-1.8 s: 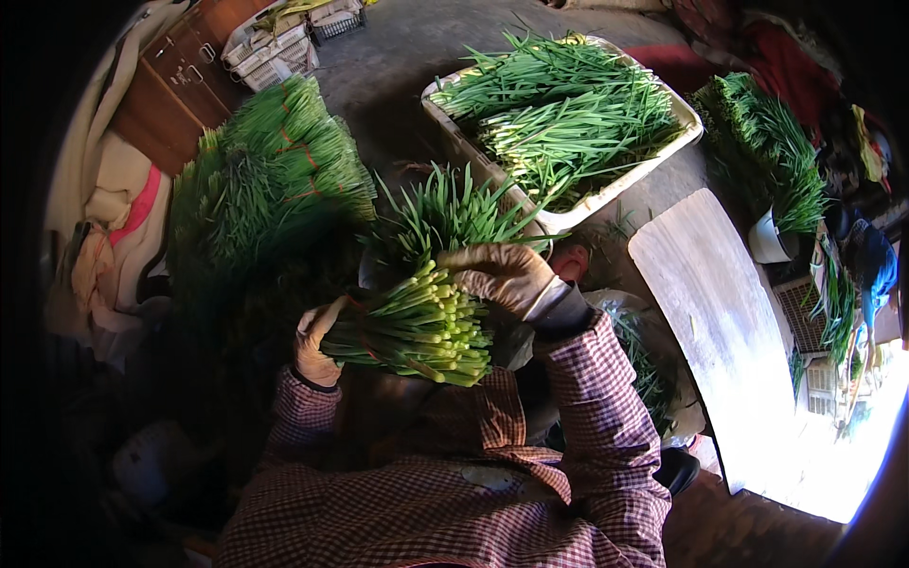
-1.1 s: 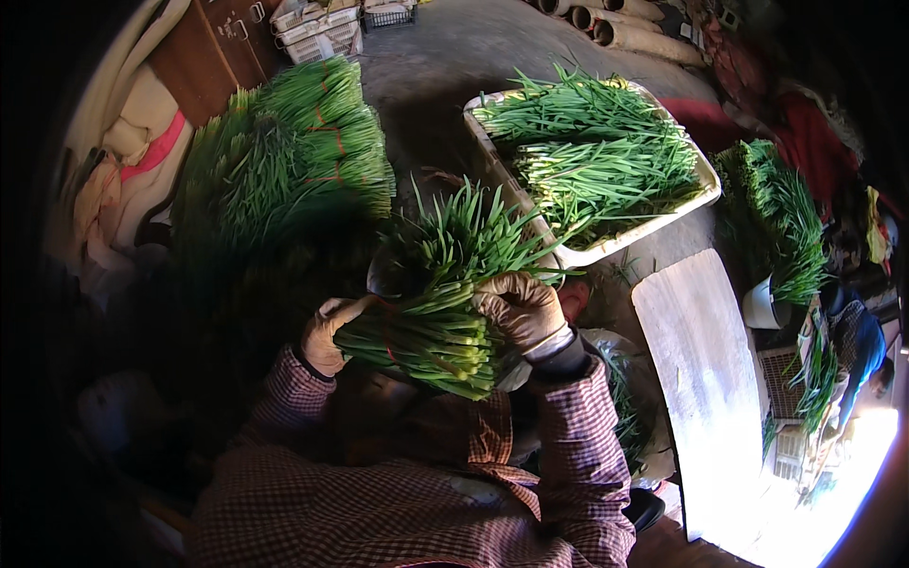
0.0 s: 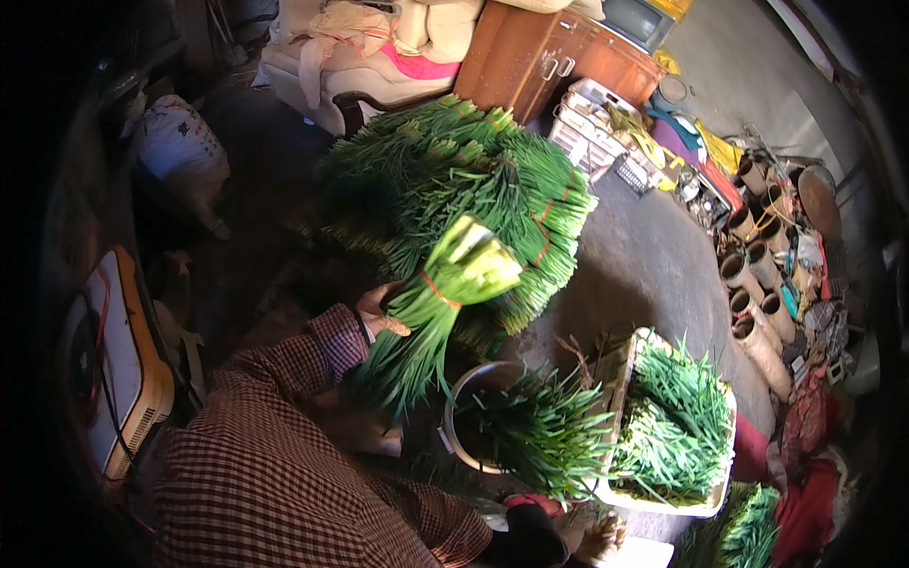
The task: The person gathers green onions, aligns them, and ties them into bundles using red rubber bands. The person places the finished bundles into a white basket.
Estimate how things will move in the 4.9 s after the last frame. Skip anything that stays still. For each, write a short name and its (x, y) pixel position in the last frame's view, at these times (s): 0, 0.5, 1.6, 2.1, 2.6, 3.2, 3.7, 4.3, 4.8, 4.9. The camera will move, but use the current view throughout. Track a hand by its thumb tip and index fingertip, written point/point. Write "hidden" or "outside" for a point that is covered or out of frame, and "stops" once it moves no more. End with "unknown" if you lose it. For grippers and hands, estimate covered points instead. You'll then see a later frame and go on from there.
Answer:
green onion bundle tied with red band: (430, 310) (387, 184) hidden hidden hidden hidden hidden hidden hidden hidden
loose bunch of green onions: hidden hidden hidden hidden (664, 444) (648, 436) (691, 437) (718, 548) outside outside
left hand: (407, 334)/(412, 287) (395, 169)/(394, 153) (469, 298)/(491, 270) (566, 517)/(607, 506) (671, 394)/(653, 383) (619, 410)/(626, 395) (668, 424)/(664, 424) (649, 544)/(660, 546) outside outside
right hand: (607, 507)/(602, 516) (564, 462)/(561, 471) outside outside outside (446, 560)/(456, 554) (556, 558)/(570, 544) outside/(635, 563) outside outside

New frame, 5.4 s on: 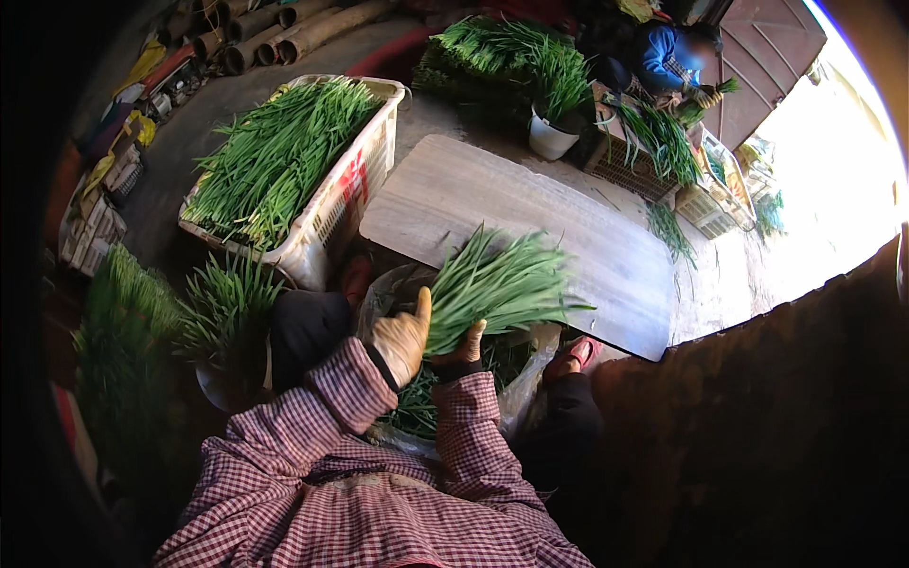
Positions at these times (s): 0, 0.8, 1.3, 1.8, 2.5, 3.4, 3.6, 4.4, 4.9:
loose bunch of green onions: (487, 288) (439, 307) (481, 202) (492, 155) (363, 187) (318, 224) (325, 232) (348, 233) (362, 239)
left hand: (411, 339)/(421, 284) (426, 305)/(426, 279) (439, 249)/(457, 240) (475, 206)/(484, 178) (362, 159)/(364, 153) (292, 196)/(293, 194) (298, 204)/(304, 202) (307, 210)/(313, 206) (318, 211)/(325, 213)
right hand: (485, 323)/(450, 296) (436, 372)/(429, 362) (435, 282)/(435, 246) (484, 180)/(461, 180) (483, 259)/(510, 209) (461, 376)/(463, 342) (424, 325)/(429, 263) (475, 367)/(472, 343) (451, 295)/(453, 289)

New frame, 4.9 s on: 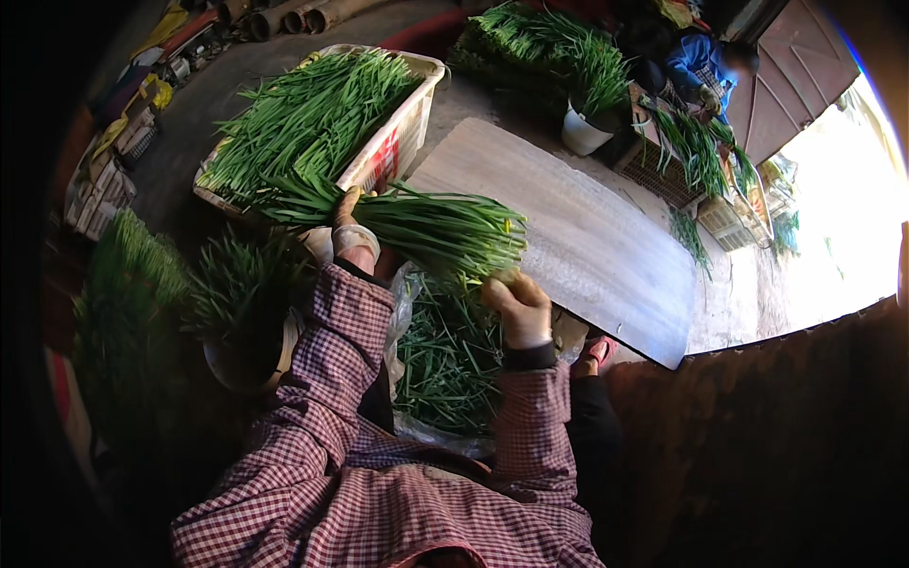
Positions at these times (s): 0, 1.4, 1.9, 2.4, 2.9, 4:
loose bunch of green onions: (395, 220) (379, 217) (382, 215) (369, 226) (358, 231) (346, 229)
left hand: (352, 187)/(358, 189) (335, 180)/(348, 165) (333, 180)/(354, 154) (319, 190)/(336, 160) (310, 190)/(335, 158) (285, 194)/(307, 165)
right hand: (500, 290)/(501, 284) (488, 363)/(484, 356) (530, 286)/(528, 257) (517, 299)/(517, 293) (495, 324)/(497, 301) (492, 392)/(492, 394)

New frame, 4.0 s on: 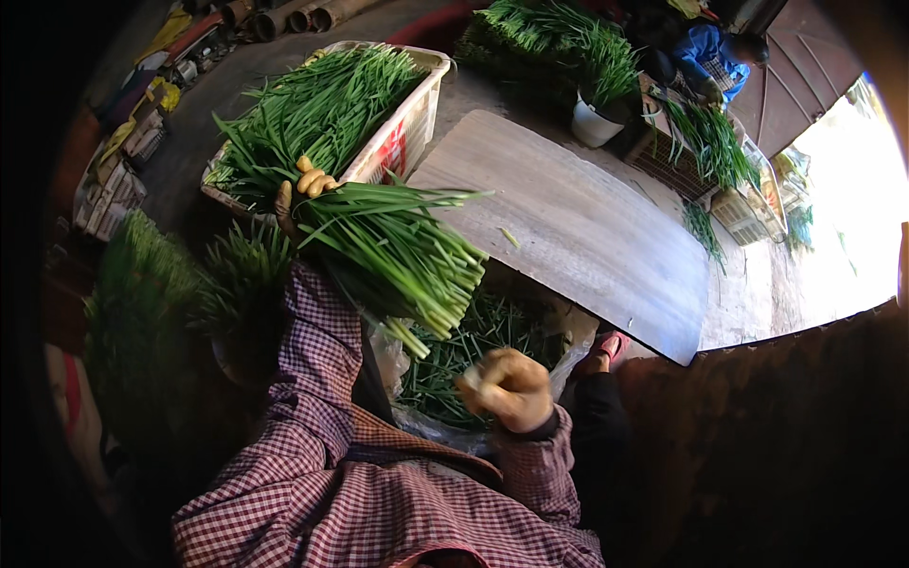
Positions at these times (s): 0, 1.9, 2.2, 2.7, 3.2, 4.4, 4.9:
loose bunch of green onions: (348, 220) (343, 225) (339, 229) (327, 250) (318, 258) (334, 270) (327, 262)
left hand: (287, 187)/(308, 158) (273, 190)/(295, 161) (281, 184)/(296, 166) (281, 187)/(279, 182) (272, 195)/(270, 195) (273, 203)/(279, 206) (273, 209)/(288, 204)
right hand: (490, 387)/(491, 388) (483, 347)/(489, 304) (435, 299)/(439, 280) (464, 290)/(453, 259) (533, 367)/(522, 365) (470, 290)/(447, 283) (518, 318)/(484, 293)

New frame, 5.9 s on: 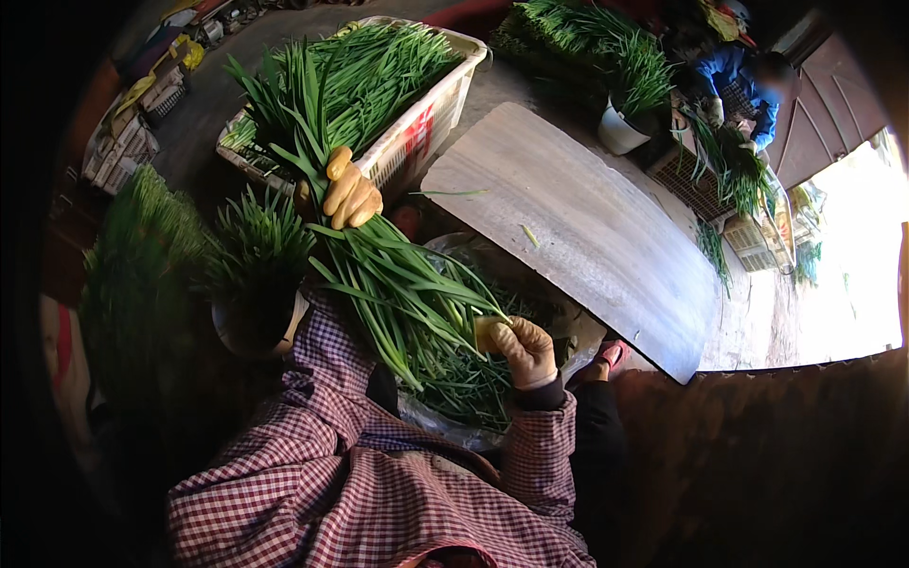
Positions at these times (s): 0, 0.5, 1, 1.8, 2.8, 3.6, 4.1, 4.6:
loose bunch of green onions: (355, 244) (358, 235) (361, 233) (411, 236) (380, 224) (364, 219) (396, 226) (389, 220)
left hand: (319, 172)/(338, 166) (318, 176)/(338, 169) (318, 176)/(341, 169) (387, 174)/(441, 158) (334, 158)/(353, 159) (318, 170)/(342, 164) (363, 179)/(394, 185) (347, 171)/(384, 170)
right hand: (499, 331)/(483, 320) (487, 332)/(482, 317) (506, 393)/(508, 360) (458, 273)/(440, 303) (467, 346)/(481, 309) (530, 377)/(529, 368) (474, 266)/(467, 258) (506, 372)/(500, 353)

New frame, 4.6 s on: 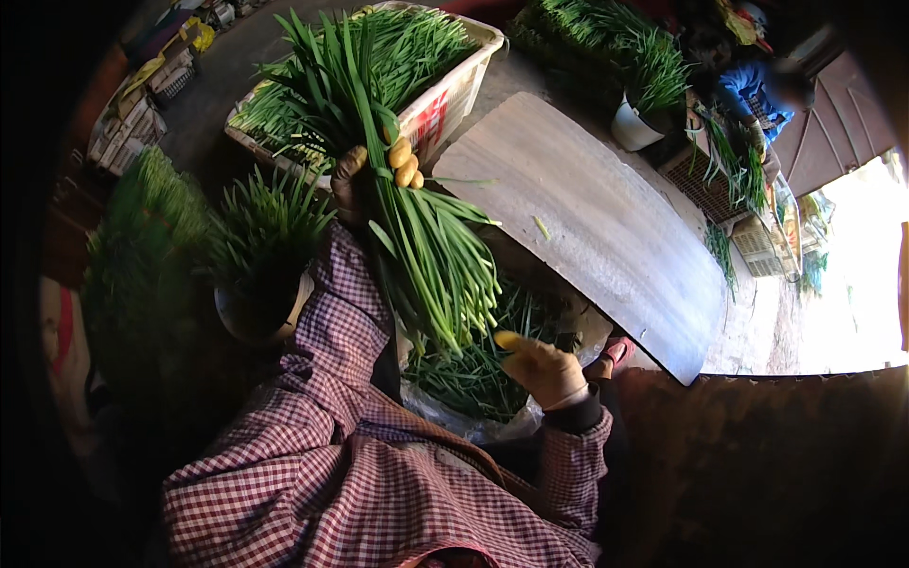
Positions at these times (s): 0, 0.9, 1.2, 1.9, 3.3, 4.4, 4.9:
loose bunch of green onions: (398, 202) (403, 196) (403, 194) (393, 207) (383, 218) (582, 324) (551, 277)
left hand: (356, 150)/(394, 151) (374, 153)/(402, 149) (372, 153)/(400, 144) (354, 151)/(390, 133) (363, 169)/(381, 163) (522, 307)/(528, 296) (524, 333)/(525, 332)
right hand: (512, 364)/(507, 344) (472, 298)/(487, 260) (478, 284)/(493, 253) (543, 353)/(549, 326) (539, 332)/(542, 303) (632, 317)/(603, 271) (586, 313)/(555, 299)

